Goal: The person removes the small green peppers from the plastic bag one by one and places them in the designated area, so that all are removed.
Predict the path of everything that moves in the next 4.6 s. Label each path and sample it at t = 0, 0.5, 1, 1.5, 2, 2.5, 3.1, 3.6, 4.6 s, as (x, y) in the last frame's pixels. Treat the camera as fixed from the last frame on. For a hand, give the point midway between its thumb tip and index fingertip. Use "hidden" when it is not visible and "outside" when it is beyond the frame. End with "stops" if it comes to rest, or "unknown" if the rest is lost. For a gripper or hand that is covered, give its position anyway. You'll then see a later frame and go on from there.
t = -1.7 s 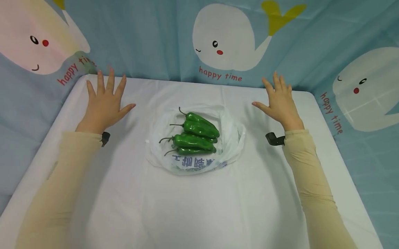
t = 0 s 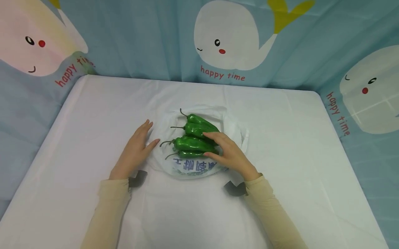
green pepper: (193, 144) (192, 144) (192, 144) (194, 144) (204, 131) (217, 118) (236, 107) (245, 99) (242, 99)
right hand: (200, 145) (198, 148) (199, 148) (202, 147) (214, 137) (226, 128) (242, 116) (248, 107) (245, 104)

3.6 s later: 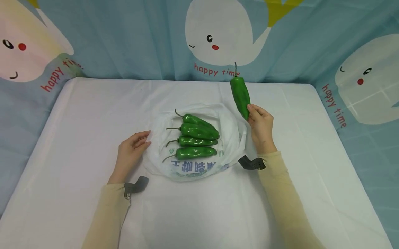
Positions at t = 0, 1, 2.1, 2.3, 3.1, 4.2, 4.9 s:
green pepper: (241, 97) (238, 96) (236, 99) (234, 99) stops
right hand: (244, 104) (241, 101) (239, 103) (237, 104) (235, 106) (241, 106) (230, 114)

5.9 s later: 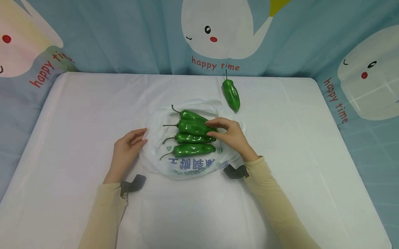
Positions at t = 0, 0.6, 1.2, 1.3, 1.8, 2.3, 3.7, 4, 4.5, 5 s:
green pepper: (196, 128) (196, 128) (195, 128) (195, 128) (195, 125) (195, 124) (195, 123) (197, 118) (201, 114) (208, 107)
right hand: (203, 129) (201, 131) (200, 131) (200, 131) (200, 130) (202, 128) (202, 128) (206, 124) (211, 120) (218, 115)

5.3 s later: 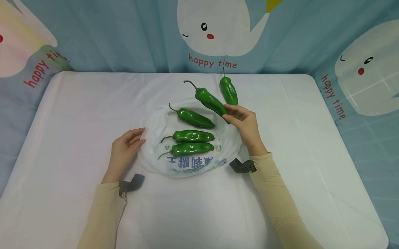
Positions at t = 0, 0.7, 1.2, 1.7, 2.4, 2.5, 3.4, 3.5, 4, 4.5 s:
green pepper: (211, 102) (229, 94) (243, 94) (247, 100) (247, 103) (249, 103) (243, 96) (242, 95) (239, 92) (239, 91)
right hand: (220, 111) (235, 102) (247, 102) (251, 105) (251, 108) (251, 109) (246, 102) (245, 101) (242, 99) (242, 98)

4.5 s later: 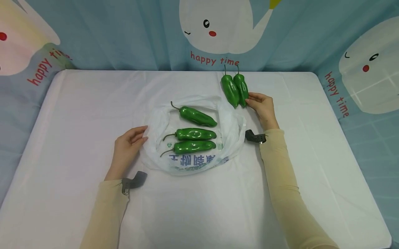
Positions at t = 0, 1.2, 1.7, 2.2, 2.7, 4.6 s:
right hand: (244, 96) (246, 99) (250, 99) (249, 96) (244, 97) (204, 114)

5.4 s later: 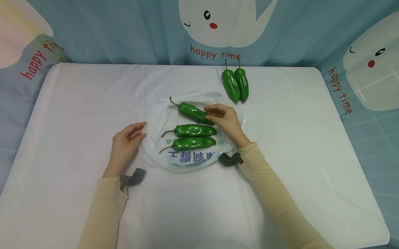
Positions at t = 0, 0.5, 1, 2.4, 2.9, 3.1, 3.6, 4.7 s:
green pepper: (196, 113) (195, 114) (195, 114) (195, 113) (196, 110) (197, 108) (200, 104) (219, 93)
right hand: (202, 112) (199, 115) (198, 115) (198, 115) (199, 113) (201, 111) (204, 108) (223, 97)

